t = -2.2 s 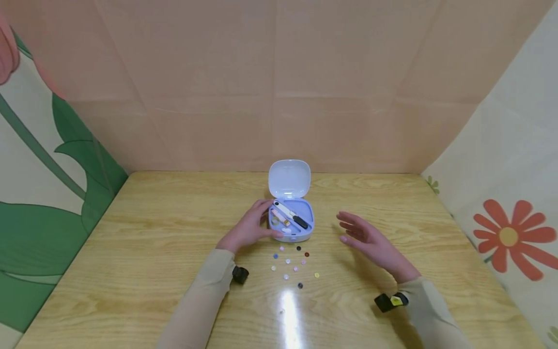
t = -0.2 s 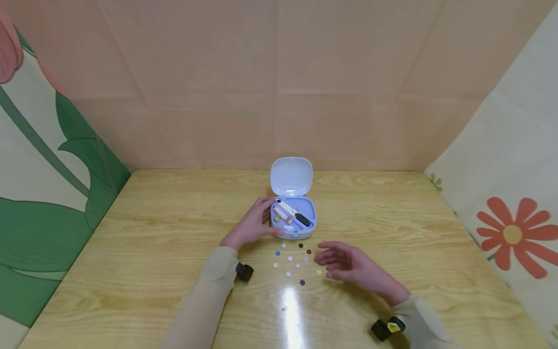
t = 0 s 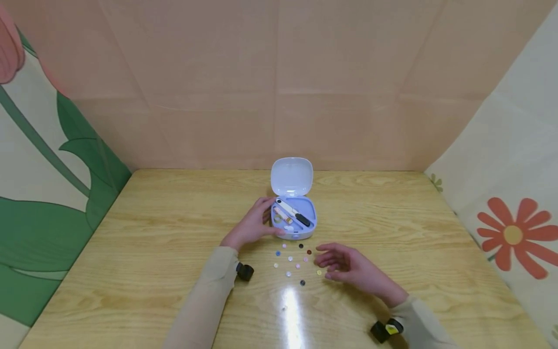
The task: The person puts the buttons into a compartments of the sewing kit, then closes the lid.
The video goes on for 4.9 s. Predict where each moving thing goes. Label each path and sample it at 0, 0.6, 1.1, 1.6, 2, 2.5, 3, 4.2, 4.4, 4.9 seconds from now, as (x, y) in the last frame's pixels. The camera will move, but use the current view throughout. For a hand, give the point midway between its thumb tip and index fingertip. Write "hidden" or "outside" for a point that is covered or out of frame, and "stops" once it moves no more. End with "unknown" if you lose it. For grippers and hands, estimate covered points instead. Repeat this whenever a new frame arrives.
yellow button: (319, 272) (319, 272) (319, 272) (318, 273) (317, 272) (319, 273) (320, 269) (323, 236) (323, 228) (318, 213)
right hand: (333, 264) (328, 267) (326, 268) (326, 268) (325, 268) (326, 269) (330, 265) (336, 232) (335, 224) (330, 210)

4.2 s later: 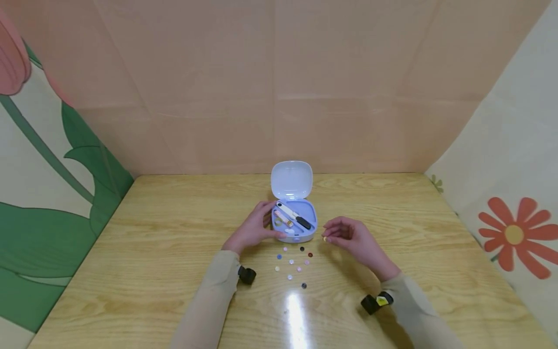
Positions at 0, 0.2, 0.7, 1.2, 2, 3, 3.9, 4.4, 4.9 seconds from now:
yellow button: (324, 238) (324, 230) (318, 216) (312, 207) (307, 210) stops
right hand: (337, 234) (336, 226) (331, 213) (324, 204) (319, 208) (318, 208) (325, 209) (327, 212) (327, 220)

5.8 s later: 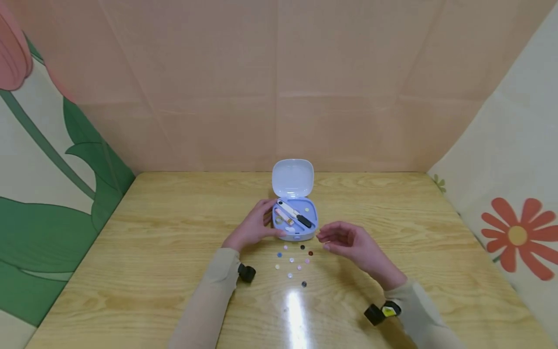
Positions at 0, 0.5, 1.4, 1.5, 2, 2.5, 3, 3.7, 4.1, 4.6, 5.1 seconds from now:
right hand: (333, 241) (326, 256) (318, 276) (318, 277) (315, 280) (313, 281) (312, 282) stops

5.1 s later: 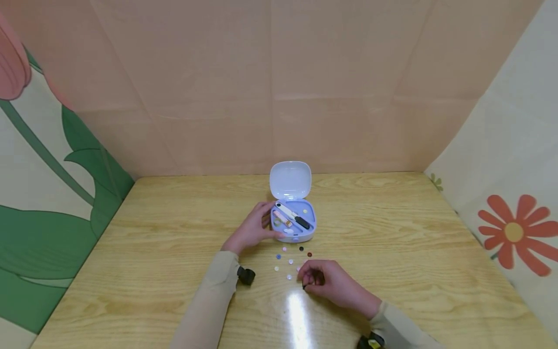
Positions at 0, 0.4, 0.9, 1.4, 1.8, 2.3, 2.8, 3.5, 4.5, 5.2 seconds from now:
dark gray button: (304, 287) (303, 286) (306, 283) (307, 280) (314, 265) (319, 244) (319, 226) (316, 214) (308, 212) (304, 213)
right hand: (312, 286) (312, 284) (314, 281) (316, 278) (324, 262) (329, 241) (329, 223) (328, 210) (319, 207) (314, 208)

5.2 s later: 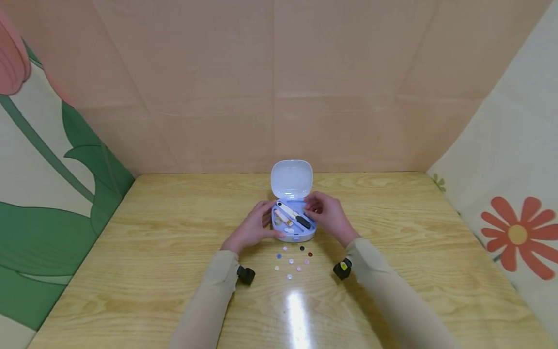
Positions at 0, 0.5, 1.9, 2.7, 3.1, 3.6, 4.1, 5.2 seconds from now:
right hand: (315, 207) (315, 208) (319, 208) (322, 212) (325, 216) (327, 223) (328, 233) (325, 248)

